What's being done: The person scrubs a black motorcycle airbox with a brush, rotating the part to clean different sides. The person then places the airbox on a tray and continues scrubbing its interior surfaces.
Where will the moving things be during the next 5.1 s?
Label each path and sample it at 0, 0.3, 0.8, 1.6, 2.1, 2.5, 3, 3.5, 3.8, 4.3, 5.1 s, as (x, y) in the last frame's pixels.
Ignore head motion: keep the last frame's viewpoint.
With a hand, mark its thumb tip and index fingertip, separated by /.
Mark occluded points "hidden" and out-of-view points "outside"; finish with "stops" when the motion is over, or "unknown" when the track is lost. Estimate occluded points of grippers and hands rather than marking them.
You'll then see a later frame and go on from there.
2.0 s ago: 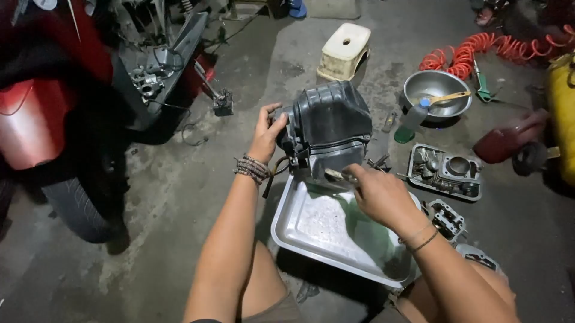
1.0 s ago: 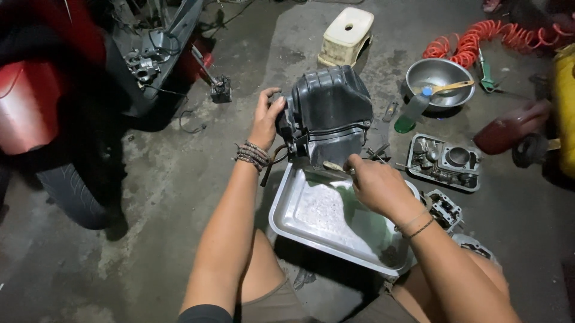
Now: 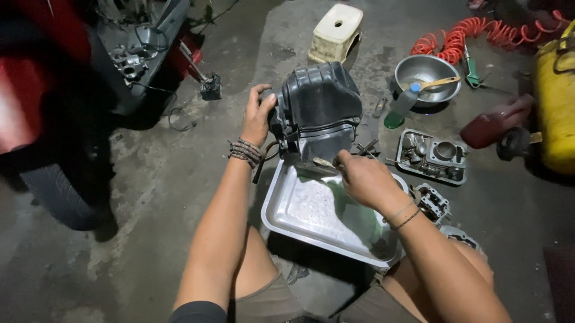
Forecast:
small scrubbing brush: (328, 164) (327, 164) (325, 138) (338, 170) (360, 150) (337, 175) (330, 138) (320, 173) (321, 178) (343, 133) (320, 178)
right hand: (346, 174)/(343, 165) (345, 180)/(342, 167) (345, 154)/(329, 143) (352, 175)/(341, 168) (380, 157)/(369, 150) (352, 176)/(341, 177) (344, 149)/(335, 140) (336, 176)/(326, 175) (337, 183)/(325, 181) (352, 139)/(347, 129) (338, 183)/(326, 178)

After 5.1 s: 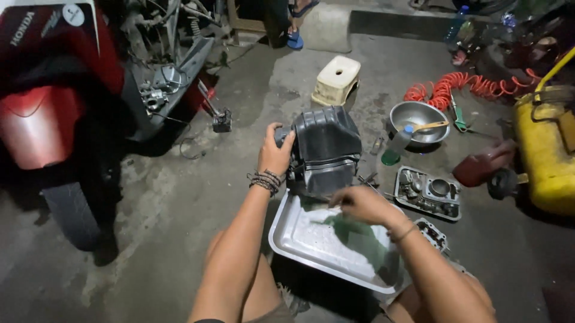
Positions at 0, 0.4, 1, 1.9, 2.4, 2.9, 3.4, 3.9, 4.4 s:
black motorcycle airbox: (325, 151) (327, 150) (324, 149) (324, 151) (324, 153) (322, 154) (323, 151) (323, 147) (313, 145)
small scrubbing brush: (325, 205) (349, 170) (371, 157) (384, 146) (377, 151) (369, 149) (383, 152) (363, 170) (376, 162)
left hand: (292, 131)/(281, 125) (294, 130)/(281, 125) (292, 130)/(281, 124) (291, 132)/(280, 124) (292, 134)/(282, 123) (290, 133)/(283, 121) (289, 129)/(282, 121) (289, 124)/(280, 117) (277, 122)/(272, 118)
right hand: (342, 210)/(330, 206) (361, 176)/(353, 169) (383, 165)/(376, 157) (390, 153)/(390, 150) (384, 156)/(382, 152) (373, 164)/(369, 152) (383, 171)/(381, 158) (363, 185)/(362, 168) (381, 175)/(376, 156)

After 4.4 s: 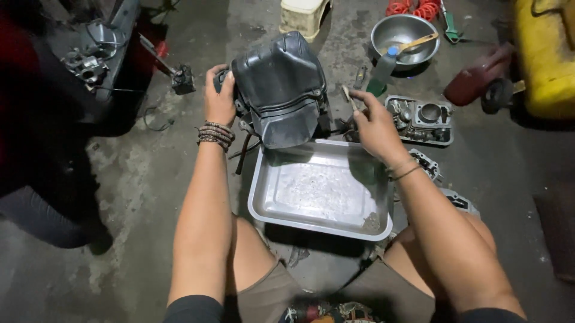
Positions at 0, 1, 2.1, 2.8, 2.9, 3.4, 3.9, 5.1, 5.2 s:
black motorcycle airbox: (279, 91) (243, 90) (251, 96) (250, 76) (258, 84) (264, 87) (224, 66) (274, 68) (278, 73)
small scrubbing brush: (350, 100) (305, 104) (289, 101) (335, 76) (338, 82) (364, 86) (321, 132) (361, 70) (359, 73)
large rectangular metal tray: (321, 188) (321, 188) (321, 188) (321, 188) (321, 188) (321, 188) (318, 186) (307, 177) (307, 177)
left hand: (229, 71)/(223, 67) (187, 91)/(193, 81) (198, 92)/(198, 85) (179, 87)/(184, 70) (165, 83)/(174, 71) (168, 83)/(184, 65) (140, 94)/(160, 68) (189, 93)/(200, 87) (186, 99)/(199, 93)
right hand: (358, 114)/(350, 92) (315, 125)/(305, 102) (316, 127)/(295, 101) (339, 86)/(340, 84) (331, 100)/(337, 94) (351, 104)/(357, 104) (330, 149)/(332, 132) (358, 89)/(352, 96) (357, 95)/(350, 98)

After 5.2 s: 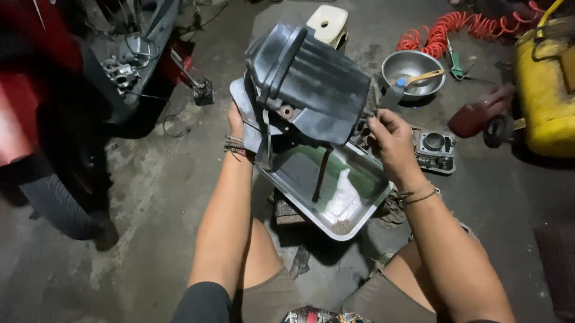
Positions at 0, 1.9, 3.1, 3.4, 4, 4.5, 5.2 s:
black motorcycle airbox: (302, 92) (332, 76) (310, 138) stops
small scrubbing brush: (376, 99) (361, 153) (366, 137) (375, 136) (390, 143) (279, 158) (282, 162)
right hand: (372, 118)/(366, 121) (347, 164)/(357, 167) (367, 153)/(371, 166) (369, 151)/(369, 159) (396, 163)/(397, 151) (297, 181)/(291, 163) (302, 192)/(293, 168)

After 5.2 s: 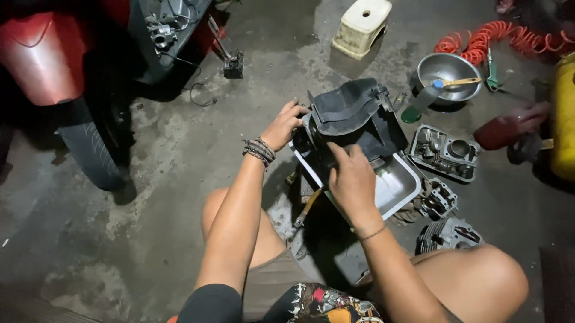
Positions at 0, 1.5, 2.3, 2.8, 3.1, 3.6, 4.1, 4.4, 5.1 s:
small scrubbing brush: (320, 139) (312, 132) (310, 132) (323, 144) (317, 147) (321, 147) (324, 148) (326, 146) (334, 146)
right hand: (335, 171)/(330, 147) (323, 167)/(317, 143) (325, 169)/(316, 146) (337, 177)/(328, 155) (333, 177)/(323, 152) (336, 176)/(326, 153) (338, 173)/(331, 154) (339, 175)/(334, 156) (337, 169)/(335, 153)

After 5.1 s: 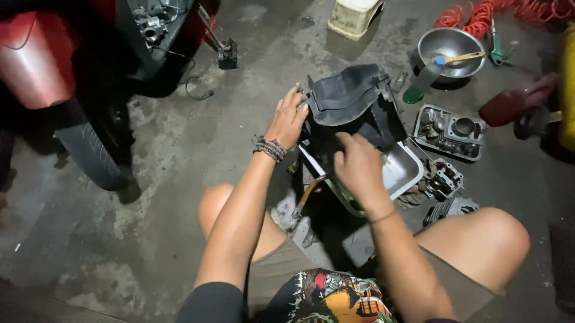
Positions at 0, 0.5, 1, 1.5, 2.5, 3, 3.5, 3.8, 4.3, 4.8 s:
small scrubbing brush: (334, 133) (319, 138) (329, 141) (321, 135) (333, 144) (329, 156) (328, 142) (331, 145) (326, 165) (341, 173)
left hand: (308, 105)/(309, 99) (306, 105)/(307, 99) (305, 105)/(307, 98) (307, 107)/(308, 101) (308, 108)/(309, 106) (306, 110)/(307, 109) stops
right hand: (339, 156)/(336, 139) (332, 165)/(326, 147) (339, 167)/(331, 150) (333, 162)/(326, 143) (333, 149)/(334, 139) (338, 176)/(331, 159) (337, 172)/(331, 155) (341, 174)/(335, 156) (348, 190)/(336, 176) (353, 185)/(352, 177)

